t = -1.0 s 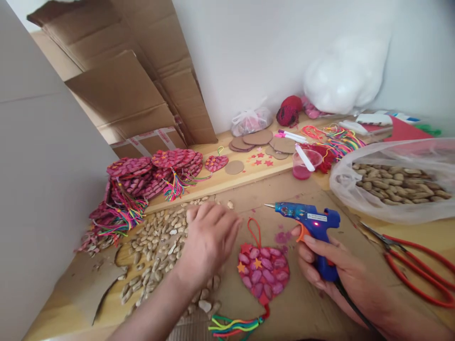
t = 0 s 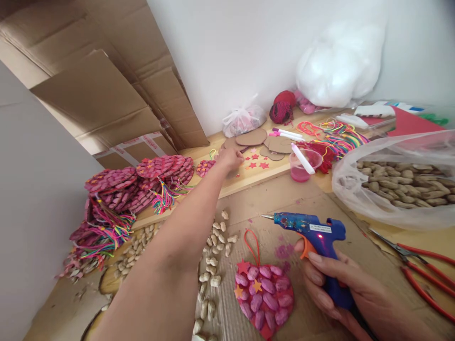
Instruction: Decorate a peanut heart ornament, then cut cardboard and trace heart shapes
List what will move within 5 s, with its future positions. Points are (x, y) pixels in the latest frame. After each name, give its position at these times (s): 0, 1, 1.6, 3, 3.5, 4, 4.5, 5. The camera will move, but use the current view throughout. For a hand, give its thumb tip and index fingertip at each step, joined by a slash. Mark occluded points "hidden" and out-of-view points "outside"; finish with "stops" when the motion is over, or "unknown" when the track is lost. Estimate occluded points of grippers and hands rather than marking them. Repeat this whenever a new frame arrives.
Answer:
blue hot glue gun: (318, 234) (317, 234) (322, 229) (322, 241) (324, 242) (318, 244) (314, 248) (314, 248)
small orange star: hidden hidden hidden (294, 276) (294, 280) (294, 287) (293, 292) (292, 292)
left hand: (241, 160)/(243, 160) (238, 161)/(241, 164) (241, 162)/(241, 166) (314, 288)/(301, 280) (297, 285)/(293, 277) (302, 291)/(289, 287) (299, 297)/(292, 283) (296, 294)/(291, 298)
right hand: (306, 249)/(317, 277) (307, 249)/(307, 263) (310, 244)/(312, 255) (292, 280)/(299, 251) (297, 284)/(296, 250) (291, 285)/(296, 263) (291, 289)/(295, 267) (289, 288)/(295, 268)

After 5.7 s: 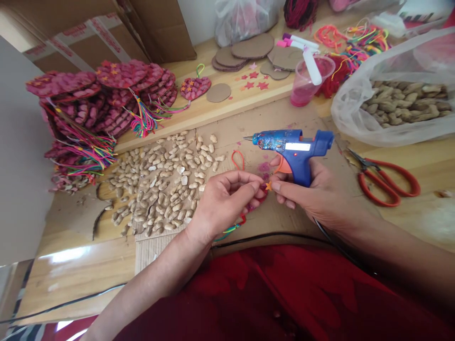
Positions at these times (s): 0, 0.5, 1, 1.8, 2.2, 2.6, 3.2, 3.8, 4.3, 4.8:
blue hot glue gun: (296, 152) (292, 154) (292, 154) (293, 154) (293, 153) (290, 155) (291, 153) (291, 155) (288, 156) (297, 179)
small orange star: (268, 187) (266, 187) (265, 185) (268, 190) (267, 188) (266, 186) (266, 189) (265, 189) (263, 191) (220, 206)
left hand: (264, 181)/(264, 184) (269, 188)/(262, 194) (267, 186)/(260, 191) (267, 186)/(261, 191) (273, 193)/(264, 196) (272, 188)/(263, 193) (270, 191)/(262, 196) (270, 193)/(262, 198) (264, 193)/(258, 197) (218, 208)/(217, 213)
right hand: (268, 182)/(276, 171) (266, 185)/(272, 172) (265, 188)/(272, 172) (267, 185)/(273, 172) (266, 187)/(272, 171) (266, 185)/(269, 171) (264, 186)/(271, 172) (263, 186)/(270, 172) (261, 190)/(268, 174) (280, 204)/(293, 216)

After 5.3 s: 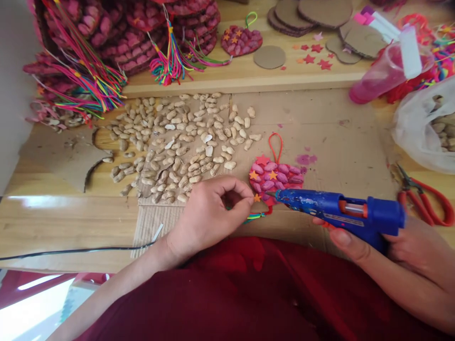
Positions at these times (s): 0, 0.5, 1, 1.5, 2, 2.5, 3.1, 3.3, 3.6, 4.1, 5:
blue hot glue gun: (348, 214) (341, 211) (334, 207) (335, 208) (334, 209) (344, 194) (335, 150) (337, 149) (337, 151) (336, 151) (338, 157)
small orange star: (257, 198) (253, 202) (256, 205) (255, 205) (255, 204) (255, 204) (247, 199) (245, 198) (242, 196) (244, 197) (265, 198)
left hand: (248, 200)/(251, 202) (240, 204)/(248, 210) (243, 207)/(250, 216) (242, 205)/(249, 215) (242, 205)/(249, 216) (242, 205)/(250, 213) (248, 196)/(251, 200) (241, 193)/(243, 195) (232, 196)/(238, 194) (236, 198)/(237, 200) (253, 197)/(258, 202)

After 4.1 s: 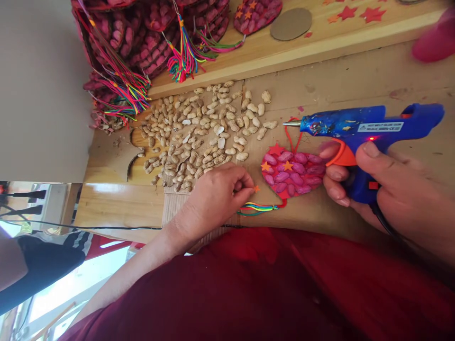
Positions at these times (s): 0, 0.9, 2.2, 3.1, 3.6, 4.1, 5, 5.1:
blue hot glue gun: (368, 133) (371, 141) (352, 155) (351, 146) (348, 147) (348, 147) (371, 150) (365, 158)
small orange star: (257, 189) (276, 190) (310, 194) (272, 184) (271, 182) (271, 182) (272, 182) hidden
left hand: (248, 189)/(249, 191) (263, 189)/(268, 193) (303, 199)/(303, 200) (267, 187)/(265, 189) (266, 185)/(265, 188) (265, 183)/(263, 186) (254, 198)/(274, 187) (255, 198)/(275, 186)
right hand: (345, 145)/(337, 164) (320, 176)/(328, 172) (310, 193)/(321, 178) (314, 176)/(325, 182) (313, 179)/(323, 183) (314, 179)/(325, 182) (321, 175)/(331, 194) (321, 178)/(325, 192)

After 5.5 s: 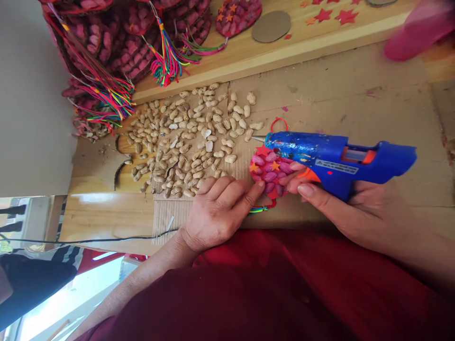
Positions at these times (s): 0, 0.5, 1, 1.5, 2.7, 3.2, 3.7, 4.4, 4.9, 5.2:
blue hot glue gun: (333, 163) (328, 161) (327, 160) (325, 158) (411, 112) (414, 105) (436, 98) (424, 101) (390, 108) (386, 109)
right hand: (299, 183)/(294, 185) (297, 178)/(291, 179) (296, 182)/(292, 178) (299, 179)/(296, 175) (347, 149)/(347, 135) (354, 142)/(354, 129) (370, 135)/(361, 124) (396, 110)/(353, 124) (366, 120)/(339, 132) (363, 122)/(338, 135)

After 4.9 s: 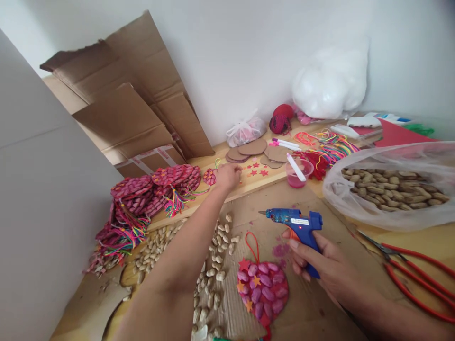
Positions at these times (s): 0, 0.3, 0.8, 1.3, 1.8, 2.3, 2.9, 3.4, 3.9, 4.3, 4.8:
left hand: (242, 171)/(239, 171) (244, 168)/(241, 167) (246, 169)/(242, 168) (243, 169)/(242, 168) (246, 176)/(248, 175) (244, 175)/(246, 175) (246, 175)/(247, 177) (241, 172)/(242, 173) (247, 172)/(243, 172) (245, 170)/(244, 169) (254, 179)/(250, 172)

